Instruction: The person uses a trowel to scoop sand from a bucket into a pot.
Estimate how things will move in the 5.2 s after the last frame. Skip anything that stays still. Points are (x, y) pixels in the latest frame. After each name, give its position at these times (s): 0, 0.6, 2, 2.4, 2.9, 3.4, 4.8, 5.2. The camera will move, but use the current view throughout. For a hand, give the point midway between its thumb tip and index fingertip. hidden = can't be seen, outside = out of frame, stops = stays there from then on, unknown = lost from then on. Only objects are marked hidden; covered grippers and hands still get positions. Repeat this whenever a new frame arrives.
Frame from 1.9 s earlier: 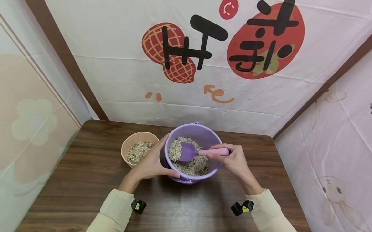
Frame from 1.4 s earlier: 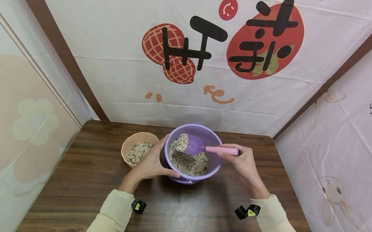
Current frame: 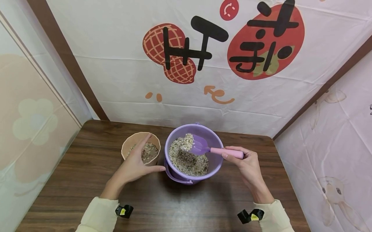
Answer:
purple trowel with pink handle: (210, 150) (209, 150) (196, 146) (181, 144) (168, 144) (162, 145) (165, 143) (170, 140)
left hand: (150, 149) (130, 148) (128, 151) stops
right hand: (216, 150) (216, 151) (202, 147) (186, 144) (172, 143) (164, 144) (165, 145) (173, 143)

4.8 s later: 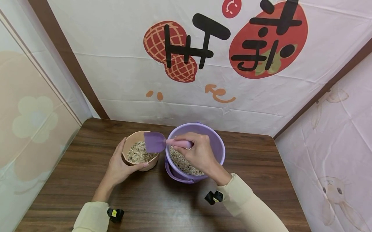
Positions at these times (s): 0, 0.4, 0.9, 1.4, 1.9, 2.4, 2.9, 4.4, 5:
purple trowel with pink handle: (166, 142) (171, 139) (189, 140) (202, 148) (207, 152) (208, 153) (208, 153) (210, 161) (206, 159)
right hand: (166, 144) (173, 142) (193, 143) (207, 151) (209, 154) (210, 154) (211, 154) (210, 160) (206, 157)

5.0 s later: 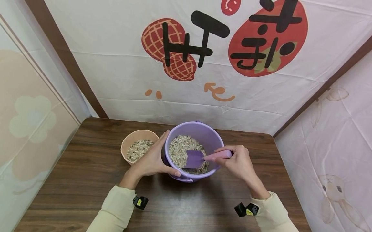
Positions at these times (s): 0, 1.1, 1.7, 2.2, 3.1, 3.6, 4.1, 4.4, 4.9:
purple trowel with pink handle: (206, 158) (198, 152) (205, 147) stops
right hand: (206, 156) (201, 152) (210, 149) stops

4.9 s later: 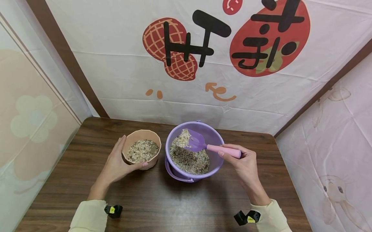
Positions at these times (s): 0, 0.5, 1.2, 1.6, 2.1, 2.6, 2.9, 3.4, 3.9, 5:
purple trowel with pink handle: (207, 147) (196, 146) (177, 137) (175, 134) (174, 132) (174, 131) (173, 132) (177, 130) (189, 130) (208, 150)
right hand: (213, 149) (203, 147) (181, 137) (176, 135) (173, 132) (171, 132) (169, 133) (175, 133) (193, 133) (212, 152)

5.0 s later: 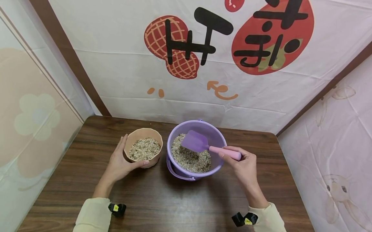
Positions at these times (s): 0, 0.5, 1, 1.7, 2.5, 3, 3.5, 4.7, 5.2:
purple trowel with pink handle: (209, 148) (209, 148) (209, 148) (209, 149) (211, 150) (205, 152) (201, 151) (215, 151) (214, 151)
right hand: (214, 150) (213, 151) (213, 151) (213, 151) (212, 152) (206, 152) (202, 151) (220, 154) (220, 155)

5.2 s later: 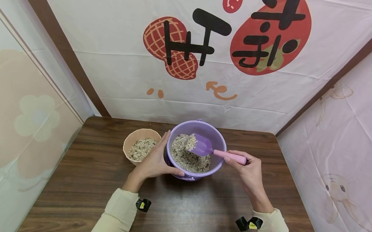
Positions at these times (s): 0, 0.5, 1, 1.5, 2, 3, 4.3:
purple trowel with pink handle: (213, 151) (213, 152) (212, 152) (212, 152) (212, 152) (196, 149) (157, 140)
right hand: (219, 155) (219, 154) (218, 154) (218, 154) (218, 155) (203, 150) (157, 141)

